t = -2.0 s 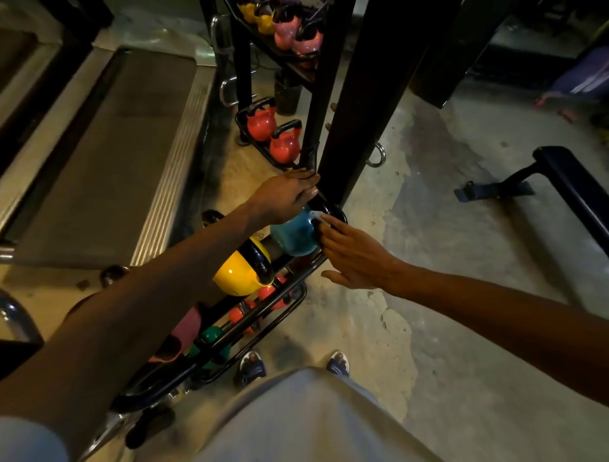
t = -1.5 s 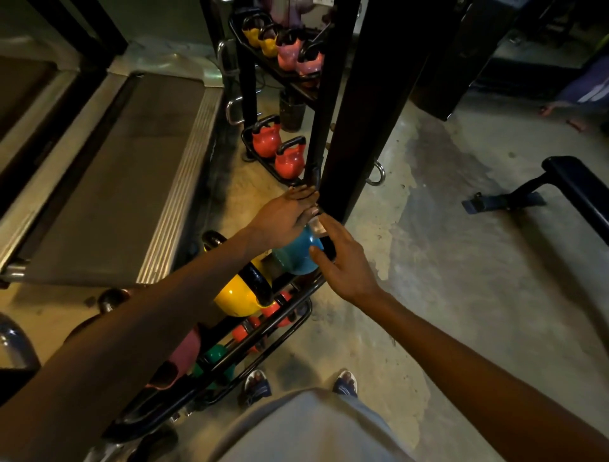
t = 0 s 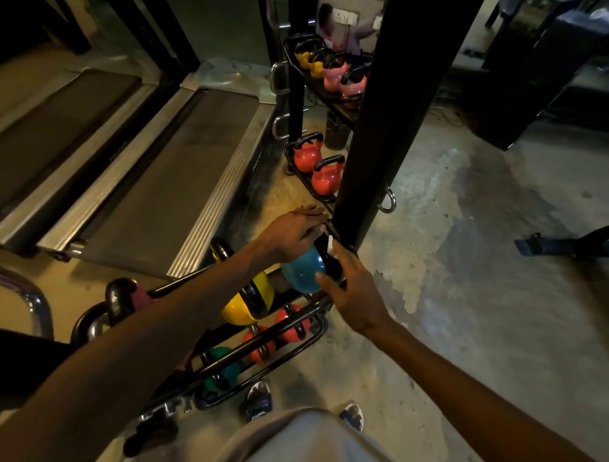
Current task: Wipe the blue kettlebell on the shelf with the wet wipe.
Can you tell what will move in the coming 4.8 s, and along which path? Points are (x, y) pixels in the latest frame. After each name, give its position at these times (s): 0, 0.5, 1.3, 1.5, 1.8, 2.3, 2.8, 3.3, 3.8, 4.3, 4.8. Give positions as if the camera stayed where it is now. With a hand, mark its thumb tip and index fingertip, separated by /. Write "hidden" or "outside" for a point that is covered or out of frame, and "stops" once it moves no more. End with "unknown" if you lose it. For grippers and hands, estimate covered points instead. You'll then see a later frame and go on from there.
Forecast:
white wet wipe: (330, 245) (328, 228) (305, 217) (299, 209) (320, 220) (338, 237) (355, 239) (330, 317) (299, 399) (282, 426) (264, 413)
left hand: (322, 229)/(324, 221) (292, 233)/(315, 207) (290, 245)/(293, 200) (288, 253)/(295, 205) (291, 248)/(303, 208) (323, 242)/(310, 215) (337, 278)/(321, 242) (310, 352)/(294, 308) (279, 432)/(252, 395) (267, 461)/(232, 445) (261, 451)/(229, 447)
right hand: (319, 272)/(329, 243) (302, 275)/(311, 235) (304, 234)/(303, 216) (301, 193)/(297, 205) (325, 204)/(310, 223) (341, 236)/(340, 227) (363, 240)/(359, 232) (346, 319)/(337, 308) (307, 401)/(301, 376) (286, 426)/(273, 408) (263, 410)/(256, 407)

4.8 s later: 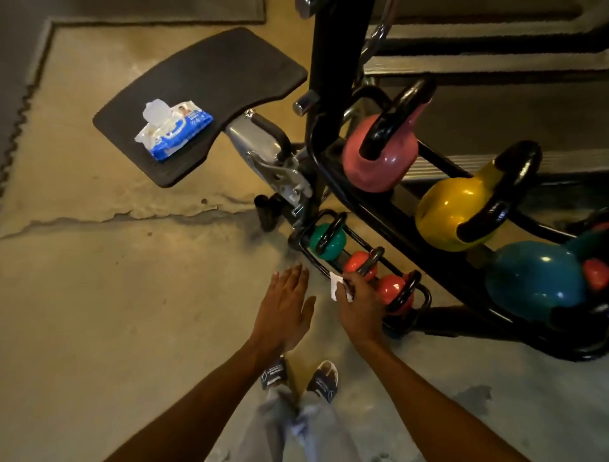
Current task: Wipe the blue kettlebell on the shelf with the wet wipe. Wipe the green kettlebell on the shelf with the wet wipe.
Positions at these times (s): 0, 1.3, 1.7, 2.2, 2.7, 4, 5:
white wet wipe: (338, 287) (329, 229) (329, 229) (332, 226) (336, 220) (345, 218) (341, 226)
left hand: (314, 294)/(305, 264) (330, 260)/(328, 239) (328, 258)/(327, 238) (331, 256)/(330, 234) (332, 257)/(330, 234) (338, 253)/(335, 229) (334, 255)/(334, 230)
right hand: (341, 285)/(340, 277) (336, 235)/(332, 225) (332, 236)/(331, 222) (338, 230)/(335, 219) (341, 222)/(336, 218) (364, 219)/(348, 214) (361, 210)/(338, 224)

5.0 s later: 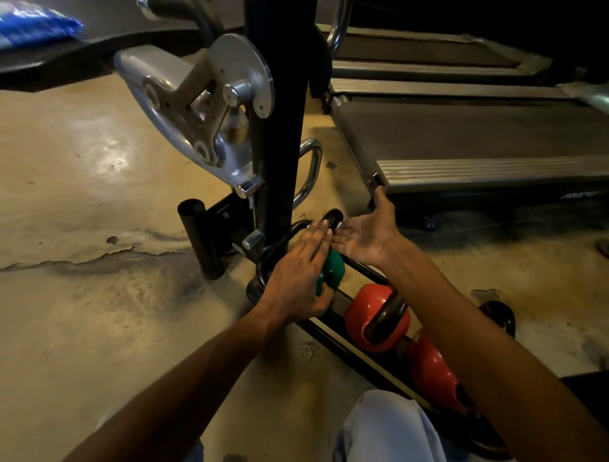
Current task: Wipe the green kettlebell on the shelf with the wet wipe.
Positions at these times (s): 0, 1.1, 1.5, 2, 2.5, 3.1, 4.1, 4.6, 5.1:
white wet wipe: (338, 227) (332, 237) (330, 240) (329, 227) (332, 213) (328, 212) (321, 218) (302, 242) (305, 246)
left hand: (331, 285)/(326, 229) (331, 280)/(327, 227) (321, 257)/(312, 215) (314, 256)/(310, 223) (329, 286)/(321, 238) (339, 259)/(323, 216) (343, 269)/(325, 217) (333, 306)/(313, 253) (339, 303)/(314, 253)
right hand: (374, 183)/(331, 227) (365, 204)/(321, 244) (366, 209)/(328, 238) (330, 240)/(332, 220) (324, 228)/(315, 216) (346, 195)/(338, 193) (340, 201)/(332, 204) (335, 226)/(328, 212) (333, 228)/(327, 214)

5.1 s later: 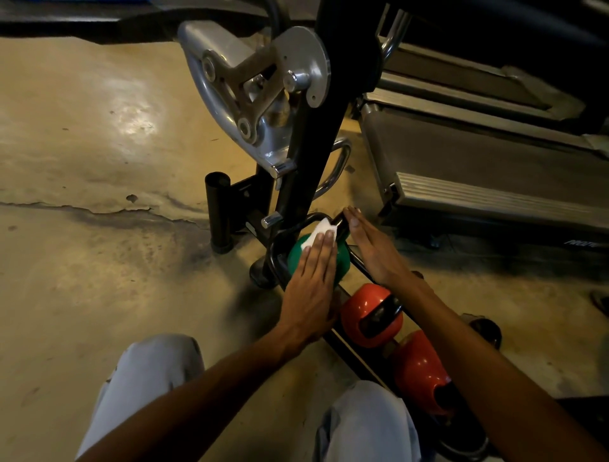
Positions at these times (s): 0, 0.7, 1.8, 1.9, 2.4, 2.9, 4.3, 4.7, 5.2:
white wet wipe: (322, 234) (330, 231) (335, 236) (336, 236) (327, 258) (330, 254) (359, 225) (361, 214) (344, 219)
left hand: (343, 293)/(329, 242) (347, 249)/(320, 215) (327, 291)/(339, 252) (322, 294)/(334, 256) (325, 241)/(341, 218) (340, 267)/(342, 222) (359, 274)/(353, 221) (357, 277)/(353, 221) (341, 287)/(344, 226)
right hand: (352, 222)/(347, 209) (351, 217)/(345, 208) (373, 221)/(358, 223) (377, 233)/(351, 241) (375, 233)/(332, 248) (382, 234)/(330, 244) (400, 206)/(351, 220) (383, 185)/(348, 203) (351, 190)/(331, 218)

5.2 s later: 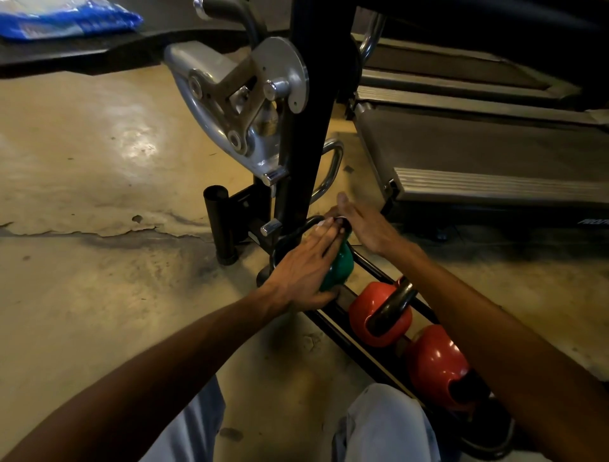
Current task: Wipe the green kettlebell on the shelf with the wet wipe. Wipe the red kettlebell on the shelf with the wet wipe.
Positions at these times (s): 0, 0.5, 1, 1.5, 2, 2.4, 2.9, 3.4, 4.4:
white wet wipe: (340, 220) (348, 219) (351, 226) (341, 252) (354, 249) (387, 248) (405, 275) (407, 287) (417, 269)
left hand: (343, 288)/(341, 227) (343, 286)/(342, 227) (349, 285)/(342, 227) (354, 291)/(341, 227) (361, 278)/(343, 226) (365, 242)/(358, 219) (389, 272)/(395, 261) (392, 282)/(390, 257) (410, 348)/(414, 297)
right hand: (343, 191)/(328, 220) (355, 185)/(341, 203) (365, 205)/(345, 223) (345, 235)/(329, 240) (360, 248)/(352, 243) (393, 248)/(386, 240) (415, 276)/(414, 270) (411, 290)/(419, 275) (425, 277)/(409, 268)

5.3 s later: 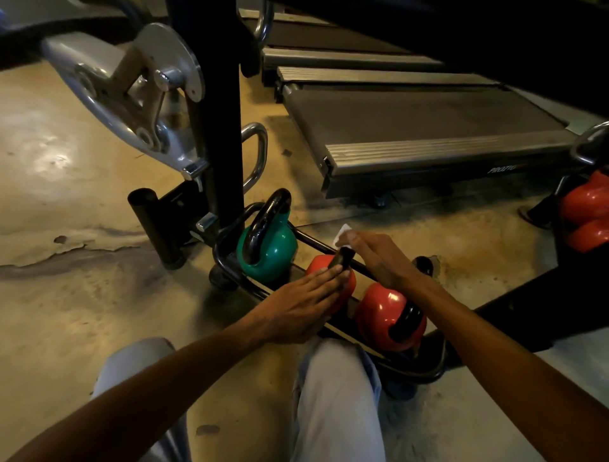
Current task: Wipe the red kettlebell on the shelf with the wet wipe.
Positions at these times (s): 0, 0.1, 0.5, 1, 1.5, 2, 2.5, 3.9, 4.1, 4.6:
white wet wipe: (343, 235) (341, 242) (349, 231) (346, 233) (362, 241) (362, 244) (336, 249) (354, 228) (346, 234) (346, 239)
left hand: (329, 314)/(346, 280) (328, 311)/(347, 277) (327, 300)/(352, 273) (332, 297)/(352, 266) (353, 293)/(353, 254) (352, 302)/(353, 254) stops
right hand: (351, 233)/(338, 246) (352, 233)/(336, 247) (358, 222)/(340, 236) (354, 226)/(337, 239) (380, 205)/(354, 236) (385, 208)/(354, 243) (380, 225)/(348, 257) (367, 211)/(348, 224) (359, 210)/(341, 237) (333, 207)/(340, 250)

